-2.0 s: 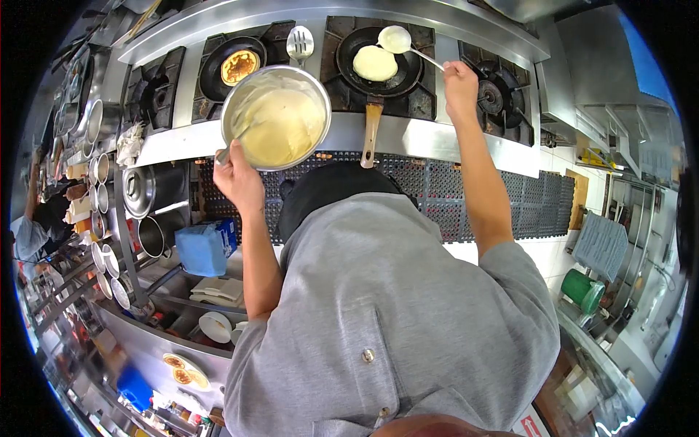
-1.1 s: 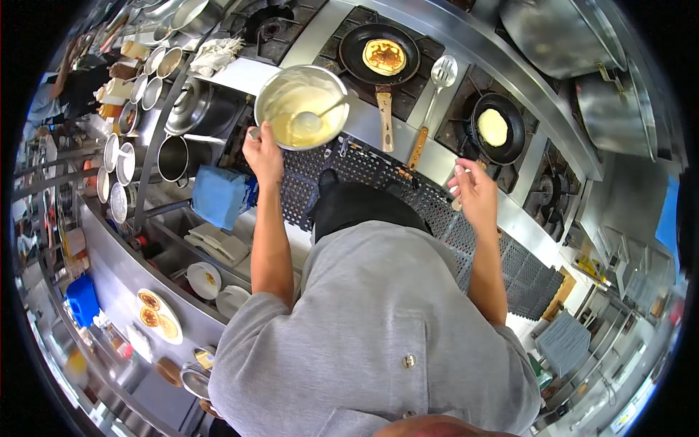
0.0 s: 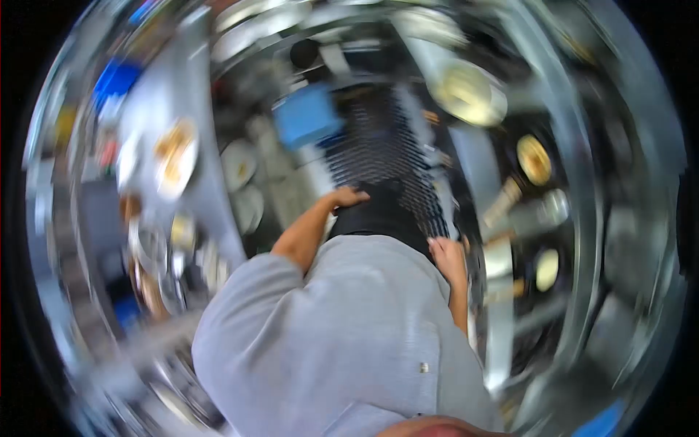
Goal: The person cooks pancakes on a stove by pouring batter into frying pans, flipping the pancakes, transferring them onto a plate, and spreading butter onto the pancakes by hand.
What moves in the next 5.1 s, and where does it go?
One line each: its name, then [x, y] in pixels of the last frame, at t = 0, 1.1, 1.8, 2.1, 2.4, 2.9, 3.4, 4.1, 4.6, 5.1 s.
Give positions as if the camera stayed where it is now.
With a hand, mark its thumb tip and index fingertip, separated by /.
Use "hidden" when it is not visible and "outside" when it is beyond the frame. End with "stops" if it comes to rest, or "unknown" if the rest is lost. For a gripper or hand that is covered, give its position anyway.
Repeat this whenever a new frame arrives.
wrapped block of butter: [182, 232] [182, 232] [182, 230] [157, 169] [161, 173] [164, 172] [159, 168] [153, 157] stops
left hand: [363, 194]/[358, 196] [204, 227]/[210, 226] [191, 240]/[194, 243] [168, 226]/[169, 234] [170, 188]/[168, 192] [171, 187]/[173, 189] [173, 187]/[174, 190] [160, 172]/[160, 169] [162, 168]/[159, 160] [163, 169]/[159, 161]
right hand: [432, 240]/[434, 248] [191, 191]/[188, 187] [185, 227]/[176, 220] [162, 170]/[154, 164] [166, 169]/[157, 170] [168, 164]/[158, 168] [166, 164]/[156, 169] [159, 150]/[151, 151] stops

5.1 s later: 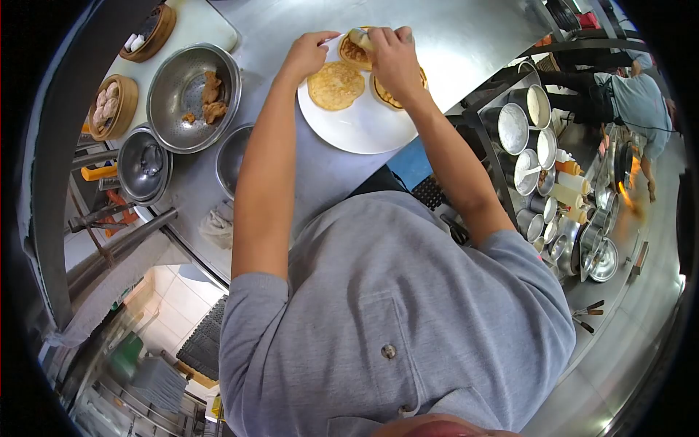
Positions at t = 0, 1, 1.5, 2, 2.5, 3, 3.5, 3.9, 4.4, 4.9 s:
wrapped block of butter: [362, 40] [363, 49] [373, 51] [351, 50] [387, 41] [401, 75] [391, 70] [396, 85] [389, 69] [399, 87]
left hand: [326, 46]/[338, 32] [323, 53]/[333, 40] [323, 53]/[332, 38] [325, 56]/[333, 45] [323, 63]/[329, 51] [319, 73]/[324, 61] stops
right hand: [380, 50]/[372, 34] [377, 57]/[364, 46] [385, 53]/[371, 43] [368, 59]/[362, 45] [394, 47]/[398, 34] [409, 87]/[409, 66] [400, 76]/[400, 54] [396, 92]/[399, 71] [395, 74]/[395, 54] [407, 92]/[410, 70]

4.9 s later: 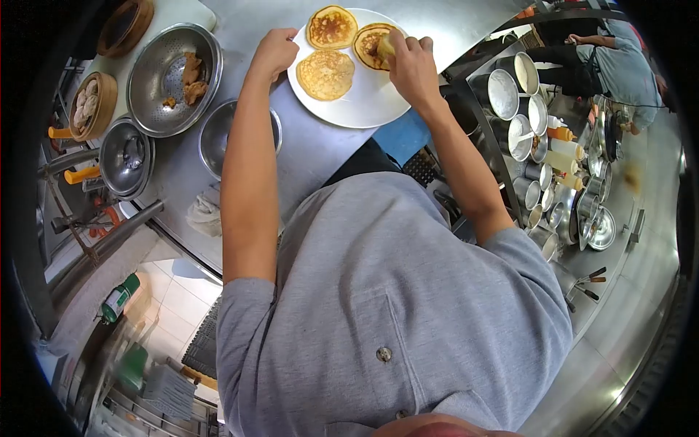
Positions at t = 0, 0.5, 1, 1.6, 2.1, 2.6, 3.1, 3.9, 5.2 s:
wrapped block of butter: [388, 47] hidden hidden [380, 48] [350, 75] [268, 129] [261, 167] [255, 260] hidden
left hand: [296, 47]/[302, 37] [294, 50]/[303, 41] [300, 48]/[305, 40] [292, 51]/[292, 41] [277, 59]/[279, 48] [191, 218]/[187, 205] [230, 287]/[227, 276] [212, 336]/[212, 329] [62, 227]/[66, 226]
right hand: [395, 55]/[396, 32] [386, 34]/[384, 12] [401, 47]/[406, 32] [371, 56]/[376, 31] [337, 81]/[354, 54] [268, 116]/[289, 89] [262, 172]/[264, 156] [266, 308]/[267, 300] [51, 175]/[56, 167]

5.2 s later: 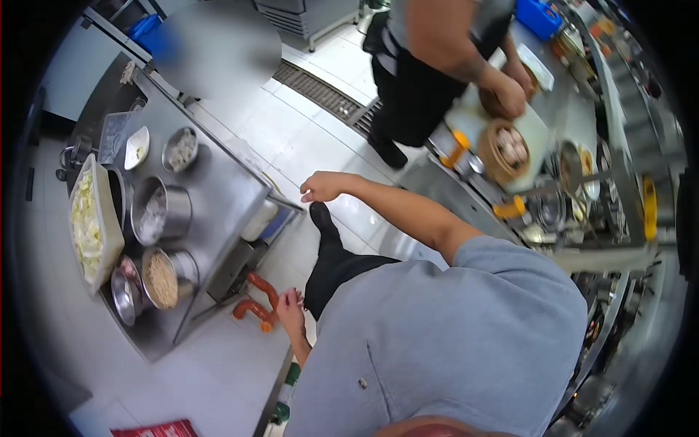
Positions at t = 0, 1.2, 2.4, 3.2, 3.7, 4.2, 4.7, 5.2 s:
plastic tub with yellow lid: hidden hidden hidden [580, 57] [580, 57] [584, 75] [588, 96] [586, 104]
left hand: [291, 290]/[297, 290] [268, 37]/[267, 41] [388, 15]/[385, 17] outside outside outside outside [450, 3]/[446, 3]
right hand: [304, 201]/[306, 194] [370, 17]/[372, 20] [516, 45]/[522, 46] [495, 9]/[499, 12] [545, 35]/[545, 37] [572, 64]/[575, 68] [593, 95]/[595, 102] [449, 3]/[449, 5]

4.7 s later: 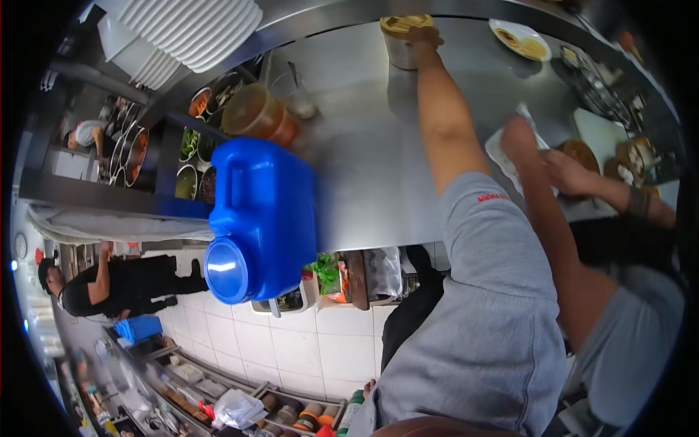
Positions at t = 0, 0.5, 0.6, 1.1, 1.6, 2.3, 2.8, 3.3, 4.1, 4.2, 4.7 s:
plastic tub with yellow lid: [406, 38] [428, 40] stops
left hand: [354, 370]/[359, 374] [363, 357]/[360, 358] [376, 348]/[371, 349] [514, 344]/[509, 338] [593, 296]/[588, 288] [644, 157]/[640, 158] [619, 80]/[619, 83] [580, 38]/[578, 40] [555, 24]/[552, 26] [547, 22]/[544, 24] outside
right hand: [402, 25]/[413, 23] [384, 358]/[379, 354] [436, 369]/[437, 364] [550, 378]/[548, 377] [640, 321]/[642, 316] [676, 189]/[675, 189] [646, 113]/[643, 110] [592, 31]/[587, 28] [529, 3]/[524, 3] [524, 2]/[518, 2] outside

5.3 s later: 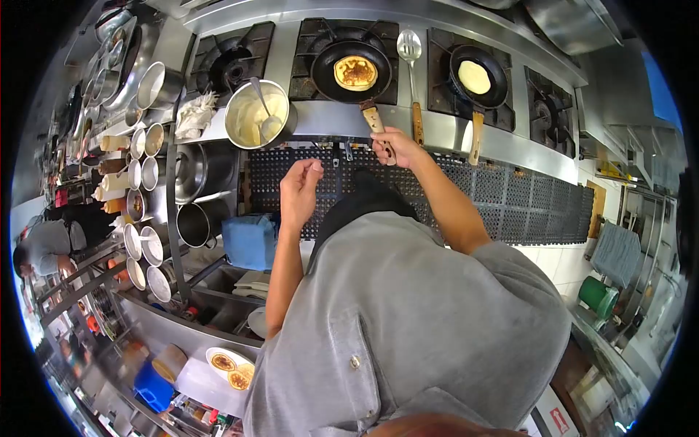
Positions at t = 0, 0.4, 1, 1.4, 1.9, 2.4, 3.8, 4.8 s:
black frying pan with wooden handle: [352, 72] [350, 74] [353, 7] outside [353, 5] [218, 64] [318, 19] [354, 46]
golden-brown pancake: [355, 73] [353, 77] [355, 2] [323, 13] [266, 110] [232, 372] [234, 362] [232, 356]
left hand: [315, 165]/[318, 164] [295, 202]/[301, 202] [333, 29]/[345, 30] [282, 35]/[305, 16] [216, 145]/[236, 115] [233, 371]/[228, 369] [238, 360]/[239, 360] [320, 138]/[323, 140]
right hand: [373, 135]/[374, 138] [352, 144]/[354, 148] [420, 114]/[433, 111] [431, 104]/[450, 102] [413, 110]/[420, 96] [288, 152]/[297, 150] [338, 130]/[350, 131] [361, 111]/[367, 110]

